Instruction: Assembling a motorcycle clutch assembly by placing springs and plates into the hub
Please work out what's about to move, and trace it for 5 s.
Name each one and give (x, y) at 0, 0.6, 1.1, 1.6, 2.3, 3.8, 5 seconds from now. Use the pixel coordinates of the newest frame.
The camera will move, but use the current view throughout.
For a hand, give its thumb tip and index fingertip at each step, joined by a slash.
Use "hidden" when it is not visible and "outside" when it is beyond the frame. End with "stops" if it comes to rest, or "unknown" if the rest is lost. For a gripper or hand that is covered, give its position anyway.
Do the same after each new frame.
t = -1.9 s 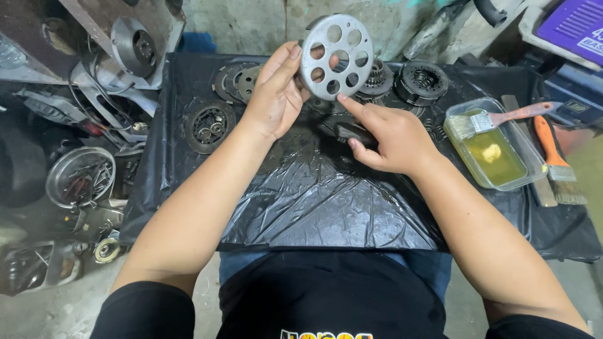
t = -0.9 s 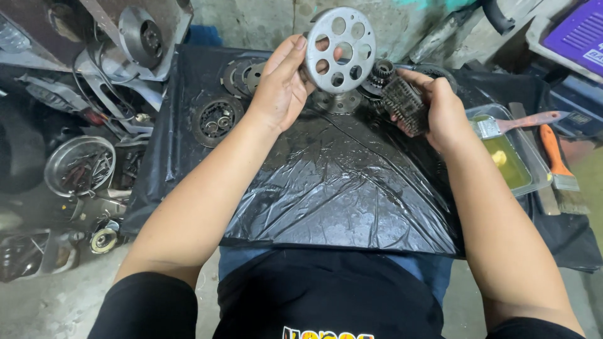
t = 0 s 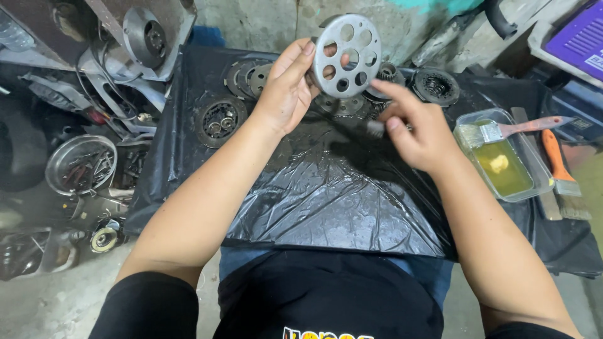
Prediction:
silver perforated clutch basket: (346, 57) (359, 65) (369, 74) (351, 64) (367, 70) (349, 63) (358, 69)
dark wire brush: (379, 127) (344, 159) (350, 146) (388, 114) (345, 151) (395, 113) (360, 133)
left hand: (311, 47)/(321, 48) (330, 58)/(337, 59) (343, 70)/(348, 73) (329, 58)/(337, 62) (340, 65)/(343, 72) (317, 51)/(328, 53) (326, 57)/(334, 57)
right hand: (390, 119)/(376, 83) (354, 148)/(330, 118) (361, 132)/(352, 89) (393, 113)/(371, 96) (359, 140)/(344, 94) (409, 92)/(384, 98) (357, 144)/(356, 117)

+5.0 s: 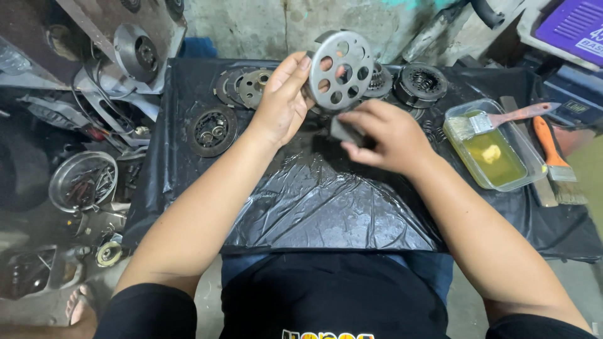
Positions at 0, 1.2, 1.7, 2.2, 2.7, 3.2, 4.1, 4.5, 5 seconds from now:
silver perforated clutch basket: (340, 71) (354, 78) (330, 70) (350, 78) (355, 94) (337, 75) (340, 70) (340, 77) (356, 102)
dark wire brush: (348, 133) (345, 112) (366, 110) (343, 121) (395, 84) (428, 83) hidden hidden (420, 95)
left hand: (307, 61)/(316, 61) (325, 74)/(334, 75) (305, 65)/(310, 67) (330, 78)/(331, 80) (337, 86)/(342, 89) (313, 68)/(312, 72) (312, 64)/(311, 67) (314, 66)/(316, 71) (345, 100)/(335, 96)
right hand: (345, 144)/(342, 118) (346, 123)/(345, 108) (361, 116)/(358, 93) (345, 128)/(342, 111) (385, 91)/(403, 58) (437, 82)/(438, 53) (341, 141)/(336, 99) (362, 122)/(384, 60) (434, 71)/(414, 62)

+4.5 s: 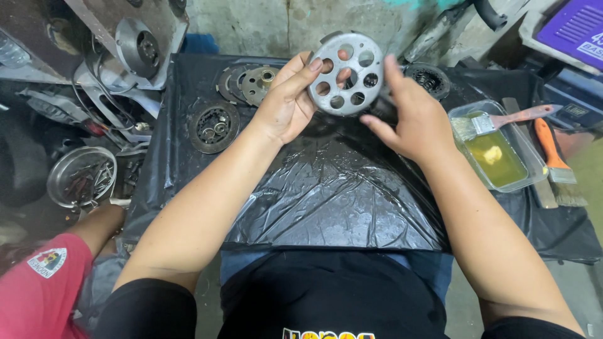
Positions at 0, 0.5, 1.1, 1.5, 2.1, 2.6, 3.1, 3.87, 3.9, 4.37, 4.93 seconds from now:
silver perforated clutch basket: (346, 74) (362, 99) (378, 147) (387, 161) (376, 161) (369, 158) (363, 156) (360, 161) stops
dark wire brush: hidden (425, 93) (435, 87) (444, 84) (473, 77) (469, 79) (460, 81) (461, 80) (462, 79) (565, 79) (571, 160)
left hand: (320, 63)/(321, 67) (350, 97)/(340, 92) (368, 162)/(377, 147) (360, 181)/(362, 175) (357, 169)/(337, 172) (351, 173)/(328, 174) (348, 177)/(328, 175) (341, 183)/(331, 176) (340, 183)/(331, 176) (342, 187)/(335, 177) (344, 189)/(327, 181)
right hand: (365, 120)/(390, 58) (440, 70)/(419, 60) (454, 62)/(421, 61) (472, 59)/(431, 54) (520, 55)/(483, 39) (515, 55)/(474, 41) (503, 56)/(465, 43) (501, 51)/(464, 44) (501, 50)/(466, 43) (570, 64)/(553, 56) (575, 137)/(577, 136)

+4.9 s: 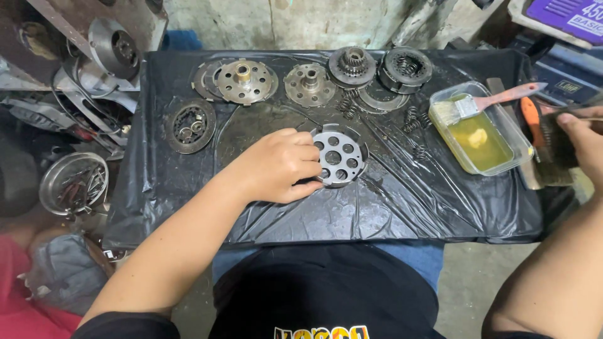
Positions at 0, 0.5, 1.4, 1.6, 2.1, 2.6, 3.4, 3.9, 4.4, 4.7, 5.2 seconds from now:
dark wire brush: (560, 139) (544, 139) (538, 140) stops
dark ring-shaped clutch plate: (190, 125) (190, 125) (203, 122) (201, 119) (234, 90) (341, 123) (425, 38) (406, 60) (404, 70) stops
bunch of metal nuts and washers: (191, 130) (191, 130) (191, 130) (191, 130) (191, 130) (191, 130) (207, 115) (192, 107) (175, 97) (164, 90) hidden
left hand: (323, 183)/(306, 177) (324, 180)/(308, 176) (230, 149)/(210, 88) (221, 150)/(201, 86) (253, 144)/(263, 70) (346, 166)/(366, 59) (218, 120)/(201, 104) (216, 119)/(202, 116) (186, 87)/(187, 98) (162, 78)/(175, 79) (190, 106)/(174, 133)
right hand: (563, 116)/(566, 114) (547, 114)/(546, 115) (557, 92)/(564, 71) (540, 94)/(550, 70) (462, 112)/(474, 70) (361, 116)/(352, 114) (433, 45)/(438, 40) (412, 63)/(420, 61) (399, 98)/(409, 70) (402, 90)/(412, 58) (397, 95)/(402, 68)

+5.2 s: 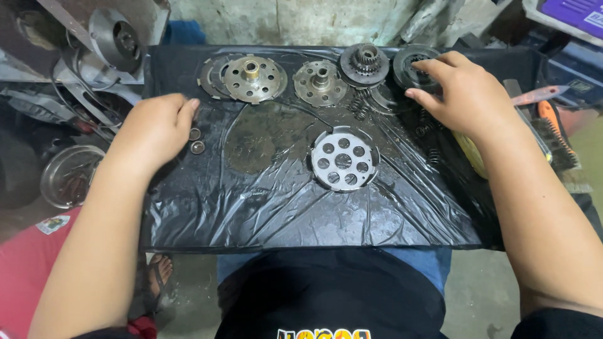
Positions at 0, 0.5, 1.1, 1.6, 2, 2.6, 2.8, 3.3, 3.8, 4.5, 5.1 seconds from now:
bunch of metal nuts and washers: hidden hidden (340, 122) (311, 119) (313, 113) (300, 116) (300, 116) (306, 122) (313, 129) (330, 120) (324, 133)
thin metal washer: (197, 147) hidden hidden (367, 106) (332, 153) (267, 238) (307, 185) (387, 81) hidden hidden hidden
left hand: (195, 103)/(179, 130) (203, 130)/(188, 129) (344, 96)/(346, 107) (310, 93)/(321, 106) (314, 101)/(324, 96) (299, 85)/(305, 103) (301, 88)/(306, 106) (311, 96)/(323, 103) (304, 95)/(331, 101) (331, 108)/(341, 99) (323, 107)/(342, 126)
right hand: (411, 94)/(416, 66) (411, 98)/(413, 79) (347, 126)/(345, 110) (365, 115)/(379, 115) (368, 107)/(358, 102) (278, 270)/(269, 230) (263, 240)/(267, 230) (382, 88)/(378, 78) (317, 162)/(323, 97) (371, 99)/(354, 91) (353, 114)/(332, 103)

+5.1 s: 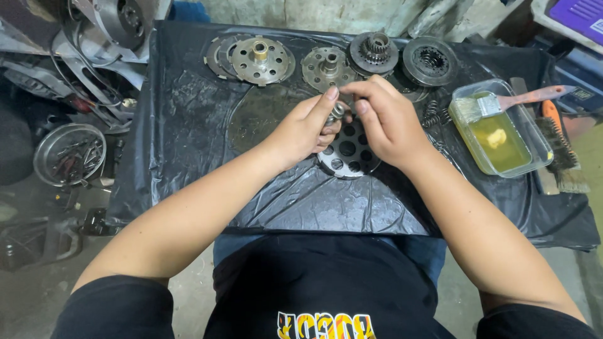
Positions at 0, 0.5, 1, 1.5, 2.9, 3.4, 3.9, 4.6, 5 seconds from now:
bunch of metal nuts and washers: (335, 113) (348, 113) (354, 111) (365, 99) (449, 55) (472, 45) (435, 62) stops
left hand: (332, 91)/(350, 112) (342, 115)/(348, 128) (346, 109)/(356, 103) (340, 108)/(346, 74) (334, 114)/(328, 111) (333, 127)/(327, 121) (338, 120)/(334, 120) (340, 117)/(340, 115) (340, 112)/(337, 111)
right hand: (364, 98)/(343, 87) (353, 121)/(347, 86) (353, 117)/(347, 96) (369, 94)/(356, 87) (438, 54)/(437, 51) (465, 49)/(483, 60) (430, 62)/(433, 52) (444, 45)/(451, 49) (444, 55)/(445, 46)

